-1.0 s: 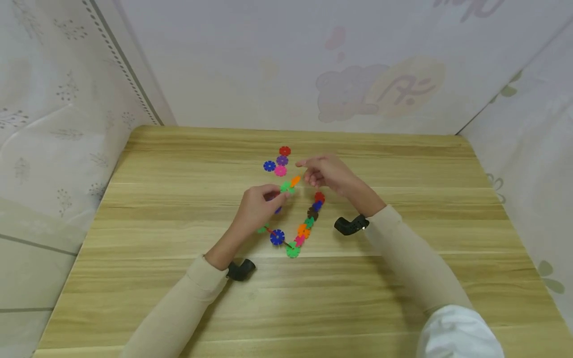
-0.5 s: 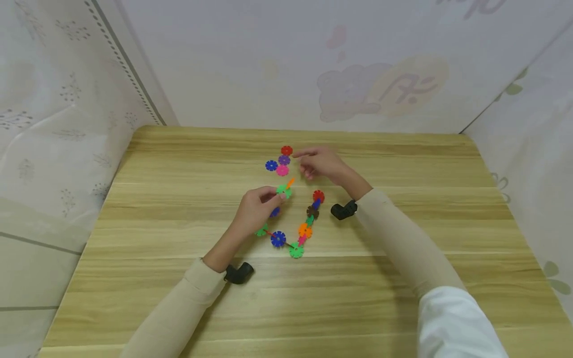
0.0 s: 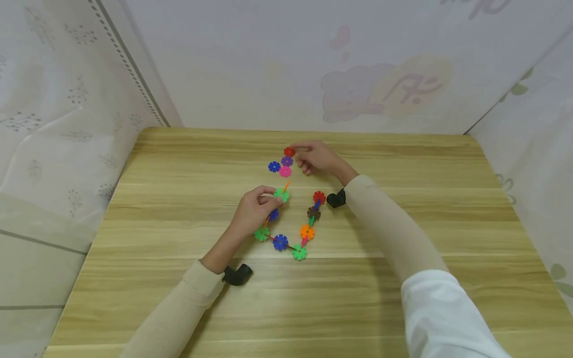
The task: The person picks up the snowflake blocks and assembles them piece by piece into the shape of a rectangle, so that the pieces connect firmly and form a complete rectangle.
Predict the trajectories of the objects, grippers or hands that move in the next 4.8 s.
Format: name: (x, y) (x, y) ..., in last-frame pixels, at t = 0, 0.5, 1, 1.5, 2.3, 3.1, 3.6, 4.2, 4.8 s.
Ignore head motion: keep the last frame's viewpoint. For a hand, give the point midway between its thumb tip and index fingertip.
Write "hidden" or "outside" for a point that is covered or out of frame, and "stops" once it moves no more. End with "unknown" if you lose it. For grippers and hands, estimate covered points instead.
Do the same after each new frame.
red snowflake block: (289, 152) (289, 151) (291, 153) (298, 154) (299, 165) (283, 178) (280, 181) (278, 186) (280, 186)
right hand: (286, 151) (283, 148) (285, 152) (293, 157) (294, 168) (280, 183) (272, 181) (272, 180) (283, 159)

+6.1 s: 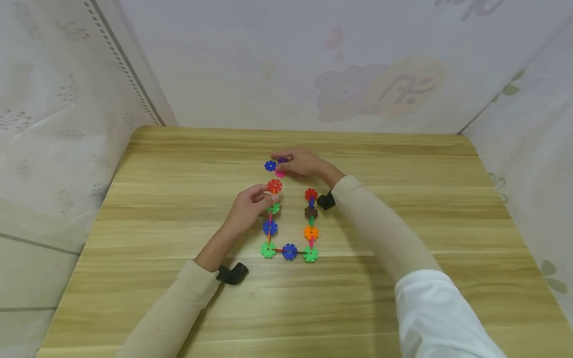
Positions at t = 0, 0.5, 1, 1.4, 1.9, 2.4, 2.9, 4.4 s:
blue snowflake block: (270, 166) (270, 166) (277, 164) (284, 161) (292, 169) (292, 179) (288, 186) (282, 191)
right hand: (266, 161) (261, 163) (270, 164) (279, 163) (287, 170) (286, 181) (283, 190) (284, 177)

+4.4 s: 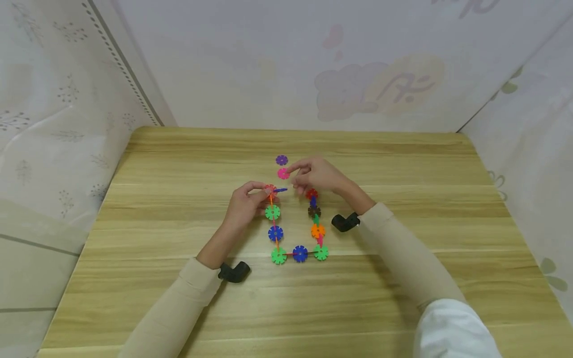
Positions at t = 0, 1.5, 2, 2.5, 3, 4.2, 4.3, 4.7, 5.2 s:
pink snowflake block: (284, 173) (289, 173) (292, 172) (302, 169) (303, 178) (292, 186) stops
right hand: (283, 176) (281, 174) (286, 177) (296, 172) (297, 181) (283, 185) (282, 185) (283, 182) (286, 166)

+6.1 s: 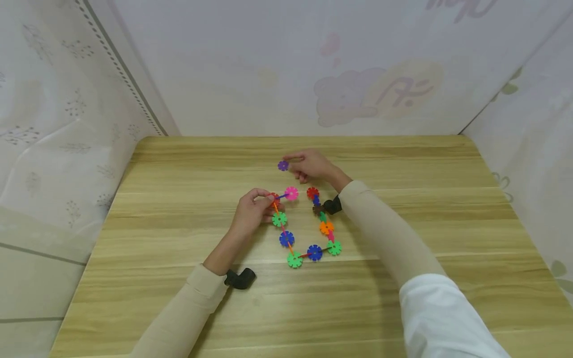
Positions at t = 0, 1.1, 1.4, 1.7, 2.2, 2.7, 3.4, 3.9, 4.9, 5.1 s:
purple snowflake block: (283, 165) (291, 166) (294, 166) (300, 167) (309, 172) (320, 174) (309, 190) (306, 188) (301, 189) (299, 188)
left hand: (267, 198) (268, 197) (267, 198) (268, 196) (270, 196) (273, 195) (279, 191) stops
right hand: (278, 163) (284, 168) (289, 171) (296, 172) (306, 176) (314, 179) (305, 193) (300, 193) (294, 193) (298, 189)

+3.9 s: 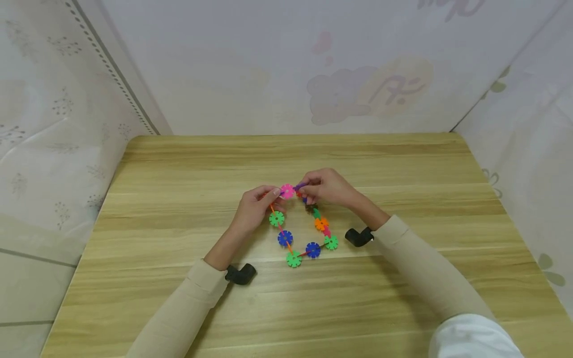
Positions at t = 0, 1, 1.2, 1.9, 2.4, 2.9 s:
purple snowflake block: (300, 186) (295, 188) (293, 187) (295, 191) (293, 193) (289, 192)

